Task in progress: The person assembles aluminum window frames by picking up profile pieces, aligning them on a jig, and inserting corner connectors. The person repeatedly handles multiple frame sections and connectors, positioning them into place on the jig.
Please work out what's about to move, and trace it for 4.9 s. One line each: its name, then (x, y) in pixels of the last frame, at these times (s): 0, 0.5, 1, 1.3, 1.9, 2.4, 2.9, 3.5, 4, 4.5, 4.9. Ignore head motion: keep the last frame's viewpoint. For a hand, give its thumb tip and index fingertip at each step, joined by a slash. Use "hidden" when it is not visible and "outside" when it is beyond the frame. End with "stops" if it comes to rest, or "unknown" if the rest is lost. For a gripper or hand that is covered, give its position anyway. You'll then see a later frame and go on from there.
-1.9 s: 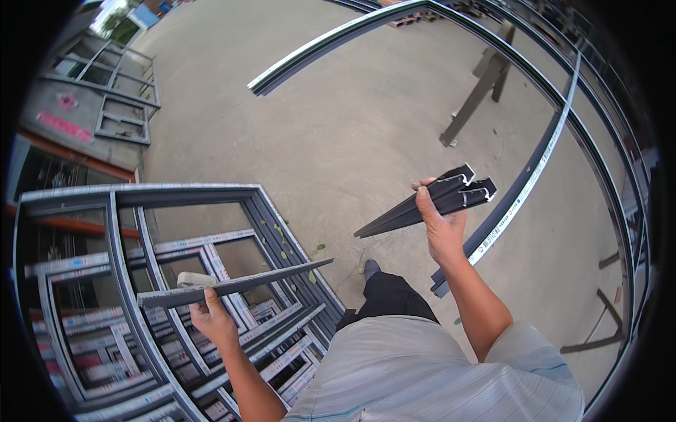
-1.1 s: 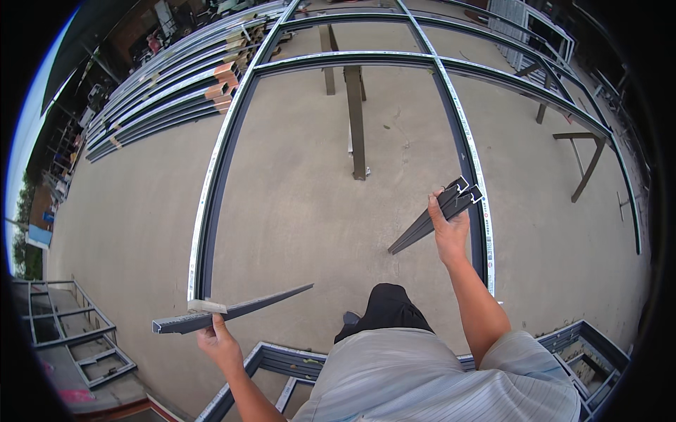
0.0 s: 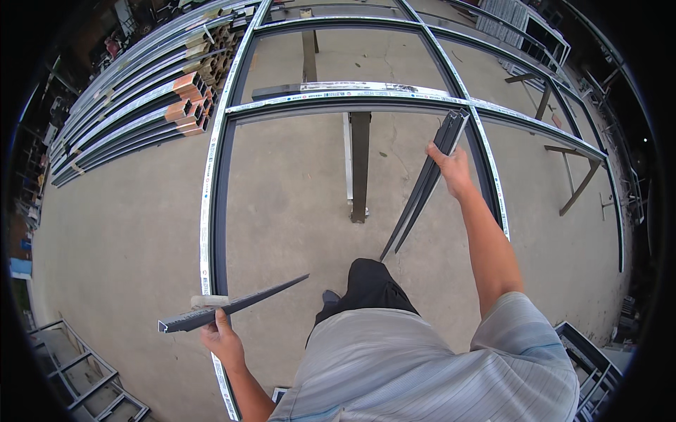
gray aluminum profile strip with peeling film: (241, 304) (252, 267) (241, 269) (225, 295) (235, 382) (256, 363) (252, 321) (235, 308) (239, 315) (239, 312) (236, 279)
gray aluminum profile strip with white film: (433, 179) (407, 147) (407, 148) (398, 159) (404, 141) stops
gray aluminum profile strip with white film: (423, 179) (401, 149) (401, 148) (394, 161) (400, 140) stops
left hand: (218, 310)/(214, 303) (231, 274)/(230, 273) (218, 277)/(220, 277) (197, 316)/(200, 312) outside (229, 415)/(231, 407) (245, 382)/(248, 371) (241, 380)/(241, 368) (243, 380)/(243, 368) (242, 377)/(244, 365) (248, 386)/(248, 377)
right hand: (428, 144)/(432, 147) (406, 103)/(411, 106) (404, 113)/(429, 109) (388, 144)/(400, 144) (307, 296)/(301, 290) (290, 268)/(275, 268) (264, 242)/(248, 246) (242, 245)/(225, 250) (245, 244)/(228, 250) (244, 248)/(226, 252) (237, 247)/(220, 238)

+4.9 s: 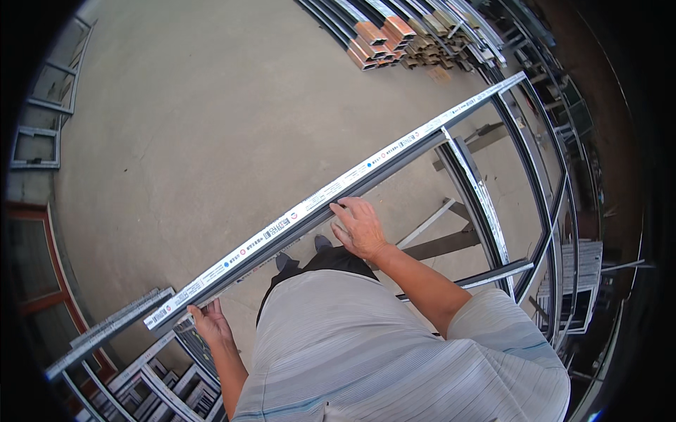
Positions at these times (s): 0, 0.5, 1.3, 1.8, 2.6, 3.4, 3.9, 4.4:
gray aluminum profile strip with peeling film: (296, 235) (322, 214) (331, 204) (330, 203) (335, 202) (344, 197) (359, 187) (359, 185)
left hand: (187, 305)/(192, 294) (179, 305)/(186, 294) (176, 306)/(182, 295) (172, 304)/(181, 298) (172, 309)/(180, 302) (308, 214)/(275, 195) (357, 190)/(332, 179) (361, 194)/(339, 178)
right hand: (337, 225)/(337, 204) (392, 171)/(381, 174) (393, 161)/(383, 166) (390, 160)/(380, 165) (423, 140)/(417, 141) stops

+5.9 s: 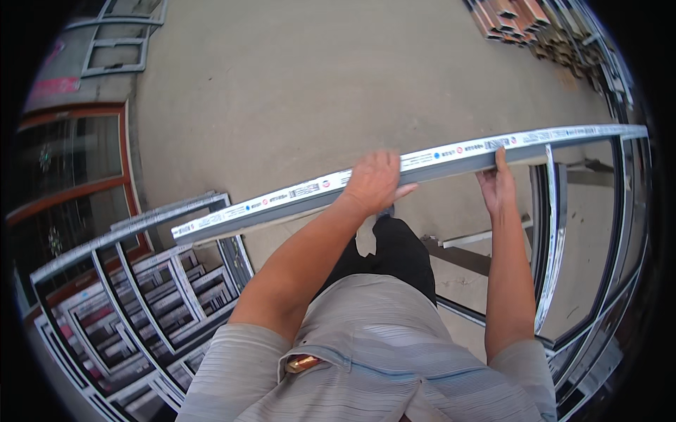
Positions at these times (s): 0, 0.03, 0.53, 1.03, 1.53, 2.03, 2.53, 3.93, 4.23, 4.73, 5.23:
gray aluminum profile strip with peeling film: (370, 188) (368, 190) (373, 194) (381, 192) (418, 173) (428, 170) (437, 157) (348, 189) (528, 275) stops
left hand: (414, 187)/(390, 163) (415, 186)/(391, 162) (430, 185)/(410, 158) (284, 222)/(258, 199) (275, 224)/(253, 206) (272, 218)/(254, 204) (275, 218)/(257, 206) (253, 222)/(235, 203) (245, 213)/(226, 188) (323, 235)/(328, 219) (380, 237)/(381, 227)
right hand: (504, 145)/(492, 144) (492, 150)/(479, 150) (441, 183)/(428, 144) (465, 179)/(451, 139) (489, 170)/(477, 132) (424, 183)/(410, 146) (414, 188)/(415, 152) (372, 236)/(386, 212) (439, 293)/(456, 297) (492, 309)/(492, 321) (491, 307)/(491, 311)

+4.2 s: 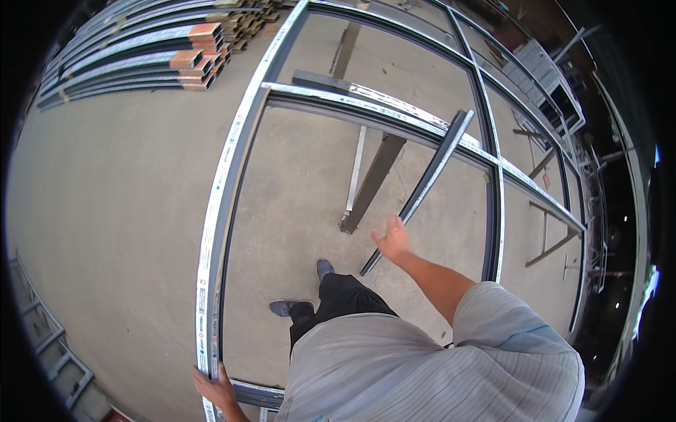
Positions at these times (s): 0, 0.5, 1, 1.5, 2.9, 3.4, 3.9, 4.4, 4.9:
gray aluminum profile strip with white film: (423, 192) (425, 190) (423, 188) (435, 197) (470, 263) (476, 259) (478, 269) (477, 273) (482, 276)
left hand: (219, 366)/(191, 366) (249, 311)/(235, 300) (277, 266)/(271, 261) (309, 217)/(304, 214) (483, 230)/(470, 242) (484, 226)/(473, 239) (482, 231)/(473, 244) (479, 231)/(469, 242) (481, 230)/(469, 240)
right hand: (373, 231)/(385, 215) (419, 181)/(435, 184) (418, 182)/(424, 182) (422, 205)/(428, 206) (427, 327)/(431, 329) (436, 342)/(441, 345) (449, 329)/(455, 333) (450, 328)/(457, 330) (459, 329)/(469, 328)

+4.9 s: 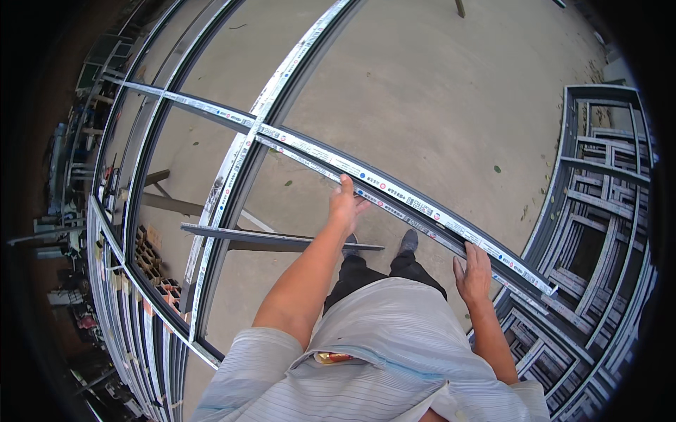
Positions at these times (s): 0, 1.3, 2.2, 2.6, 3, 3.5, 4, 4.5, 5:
gray aluminum profile strip with white film: (401, 215) (441, 241) (453, 244) (456, 245) (456, 245) (450, 243) (461, 244) (472, 261) (474, 263)
left hand: (345, 173)/(358, 182) (315, 157)/(325, 164) (450, 247)/(460, 222) (447, 243)/(454, 224) (448, 244)/(455, 223) (448, 246)/(458, 223) (449, 243)/(460, 218) (430, 239)/(441, 211) (434, 241)/(438, 206)
right hand: (458, 261)/(468, 245) (522, 279)/(511, 272) (518, 275)/(506, 269) (518, 273)/(507, 269) (518, 273)/(507, 269) (519, 274)/(504, 270) (540, 294)/(530, 286) stops

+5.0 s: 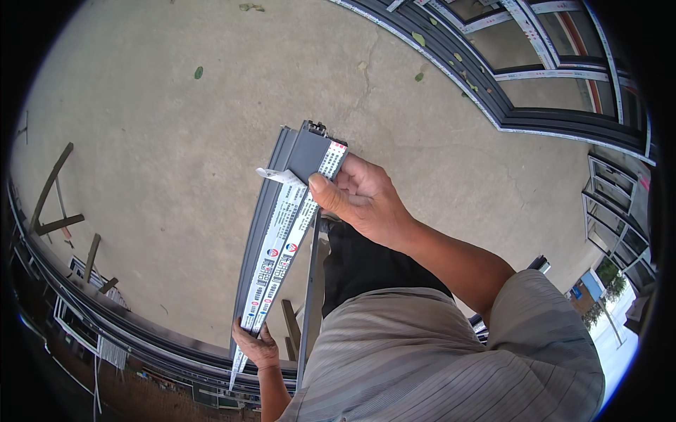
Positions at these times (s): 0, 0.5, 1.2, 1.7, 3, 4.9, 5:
gray aluminum profile strip with white film: (283, 264) (287, 268) (289, 286) (277, 269) (253, 287) stops
gray aluminum profile strip with white film: (308, 301) (308, 301) (308, 301) (308, 301) (308, 301) (419, 118) (420, 118)
left hand: (265, 323)/(235, 318) (265, 325)/(236, 320) (273, 320)/(243, 317) (258, 339)/(236, 338) (285, 345)/(286, 343) (330, 197)/(266, 178) (331, 192)/(267, 175)
right hand: (313, 185)/(305, 175) (322, 173)/(324, 163) (379, 100)/(348, 101) (407, 27)/(407, 26) (252, 310)/(229, 300) (418, 146)/(428, 152) (418, 145)/(429, 151)

